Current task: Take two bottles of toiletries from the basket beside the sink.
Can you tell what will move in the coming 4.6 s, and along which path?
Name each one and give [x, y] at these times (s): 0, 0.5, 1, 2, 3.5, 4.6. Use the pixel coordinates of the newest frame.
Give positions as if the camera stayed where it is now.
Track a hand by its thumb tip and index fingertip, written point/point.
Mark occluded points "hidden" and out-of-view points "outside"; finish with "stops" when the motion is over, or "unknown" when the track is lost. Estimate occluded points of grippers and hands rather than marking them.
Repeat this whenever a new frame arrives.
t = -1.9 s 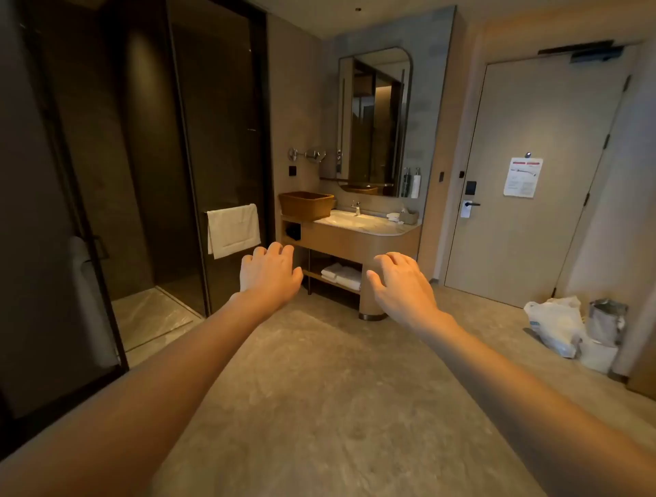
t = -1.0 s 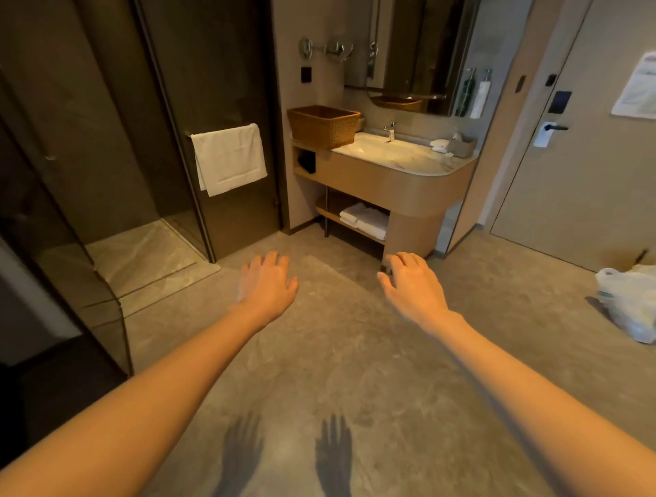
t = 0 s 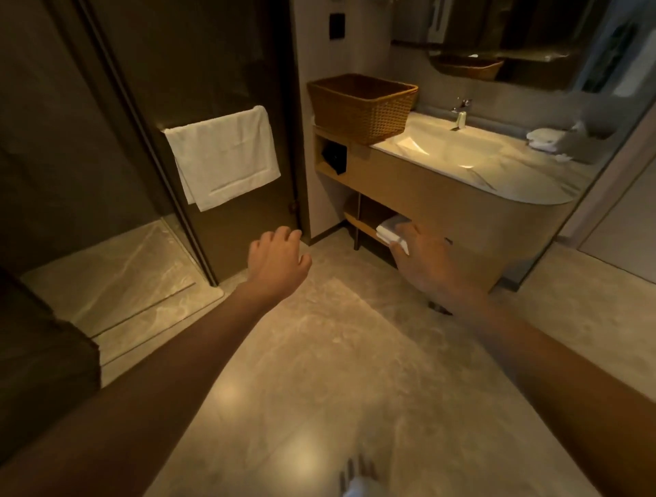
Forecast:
green body cleanser pump bottle: hidden hidden hidden [348, 100] [340, 78] [297, 34]
green shampoo pump bottle: hidden hidden hidden [362, 107] [361, 134] [326, 27]
left hand: [309, 250]/[300, 227] [318, 193]/[309, 185] [314, 142]/[306, 138] [342, 79]/[336, 74] [347, 76]/[333, 65] [302, 35]/[283, 18]
right hand: [393, 239]/[398, 224] [369, 175]/[372, 169] [348, 124]/[350, 121] [352, 87]/[352, 84] [347, 117]/[355, 113] [315, 29]/[316, 13]

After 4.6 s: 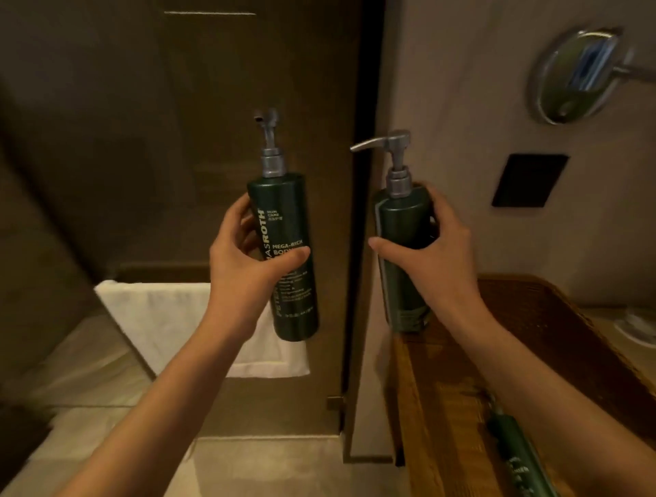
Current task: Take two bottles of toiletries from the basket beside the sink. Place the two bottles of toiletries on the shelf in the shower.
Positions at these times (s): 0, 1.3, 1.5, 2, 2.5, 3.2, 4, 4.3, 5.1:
green body cleanser pump bottle: [285, 246] outside outside outside outside outside outside outside outside
green shampoo pump bottle: [404, 251] outside outside outside outside outside outside outside outside
left hand: [305, 252]/[261, 192] outside outside outside outside outside outside outside outside
right hand: [370, 239]/[408, 183] outside outside outside outside outside outside outside outside

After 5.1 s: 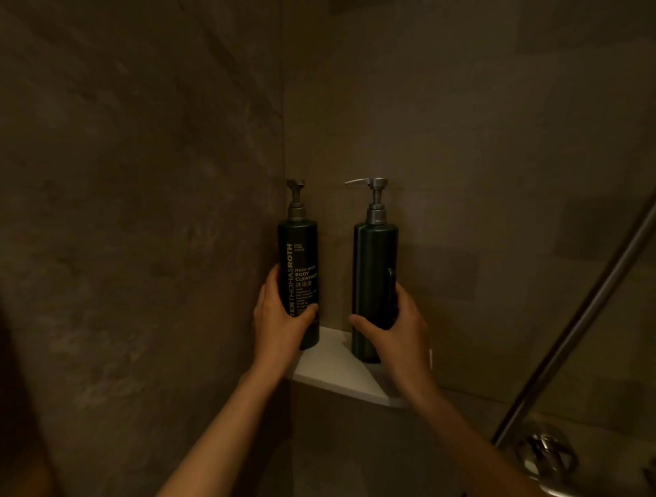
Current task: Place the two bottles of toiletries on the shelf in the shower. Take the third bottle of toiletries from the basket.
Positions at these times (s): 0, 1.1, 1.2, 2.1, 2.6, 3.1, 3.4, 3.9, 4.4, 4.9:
green body cleanser pump bottle: [299, 275] [301, 320] stops
green shampoo pump bottle: [374, 282] [366, 364] stops
left hand: [318, 307]/[284, 262] outside outside unknown
right hand: [349, 318]/[383, 276] outside outside unknown

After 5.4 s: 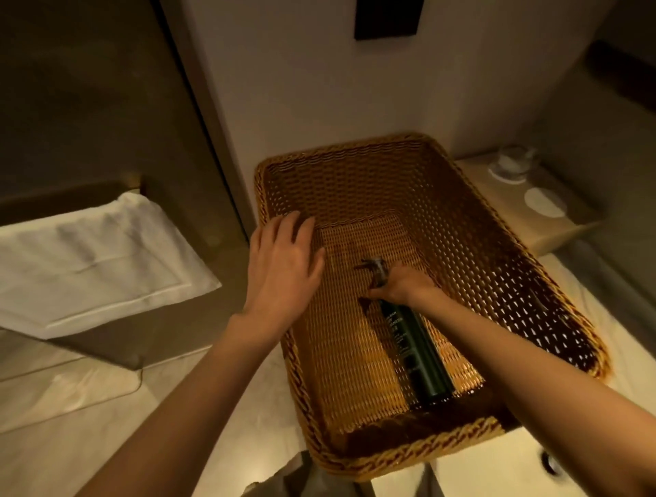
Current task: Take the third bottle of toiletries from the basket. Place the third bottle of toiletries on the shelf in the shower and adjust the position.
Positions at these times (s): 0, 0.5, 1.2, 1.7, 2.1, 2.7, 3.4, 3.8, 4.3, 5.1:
green body cleanser pump bottle: [412, 343] [361, 249] outside outside outside outside outside outside outside outside
left hand: [320, 248]/[308, 217] [297, 236]/[288, 205] outside outside outside outside outside outside outside outside
right hand: [366, 293]/[388, 280] [319, 220]/[334, 182] outside outside outside outside outside outside outside unknown

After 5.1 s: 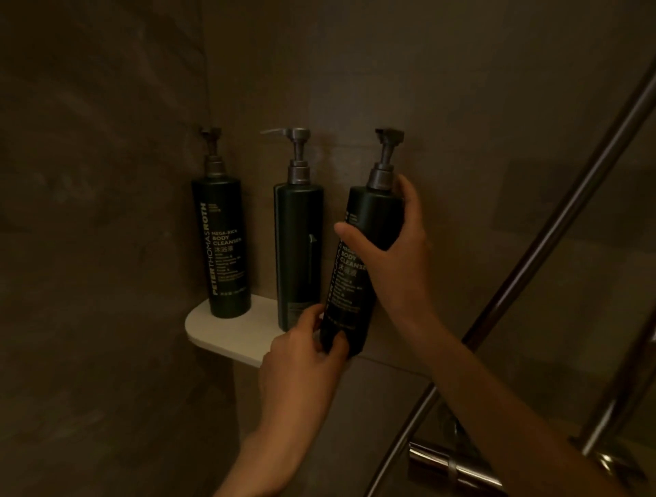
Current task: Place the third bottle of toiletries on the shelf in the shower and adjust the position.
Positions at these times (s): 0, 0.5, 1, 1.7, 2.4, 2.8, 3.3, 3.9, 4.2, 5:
green body cleanser pump bottle: [222, 239] [222, 239] [222, 239] [223, 238] [213, 242] [211, 242] [205, 242] [209, 241] [211, 241] [221, 236]
green shampoo pump bottle: [299, 246] [299, 246] [299, 246] [288, 238] [275, 241] [270, 243] [271, 244] [273, 246] [277, 247] [280, 246]
green body cleanser pump bottle: [361, 261] [345, 254] [332, 257] stops
left hand: [345, 330]/[331, 298] [343, 325]/[323, 285] [271, 289]/[253, 245] [249, 264]/[205, 216] [240, 265]/[204, 218] [231, 267]/[194, 221] [229, 272]/[186, 229] [226, 283]/[192, 242] [228, 283]/[195, 241] [237, 280]/[205, 239]
right hand: [338, 225]/[394, 176] [326, 294]/[361, 253] [292, 279]/[320, 233] [236, 276]/[270, 225] [242, 256]/[286, 211] [238, 254]/[287, 212] [233, 262]/[290, 220] [235, 280]/[291, 230] [235, 288]/[293, 238] [250, 293]/[301, 250]

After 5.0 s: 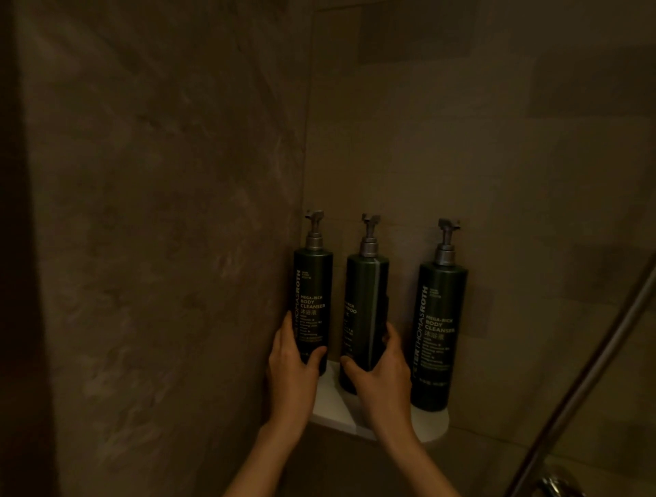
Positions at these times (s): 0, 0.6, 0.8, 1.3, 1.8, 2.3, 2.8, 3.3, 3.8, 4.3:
left hand: [325, 346]/[293, 306] [318, 341]/[290, 305] [344, 342]/[319, 301] [382, 338]/[347, 291] [382, 338]/[350, 294] [380, 340]/[348, 297] [387, 346]/[352, 299] stops
right hand: [340, 359]/[384, 316] [343, 355]/[388, 316] [387, 344]/[407, 309] [414, 350]/[457, 319] [404, 355]/[434, 321] [401, 356]/[428, 322] [401, 359]/[431, 326] [404, 358]/[432, 327] [404, 359]/[434, 327] [408, 357]/[441, 326]

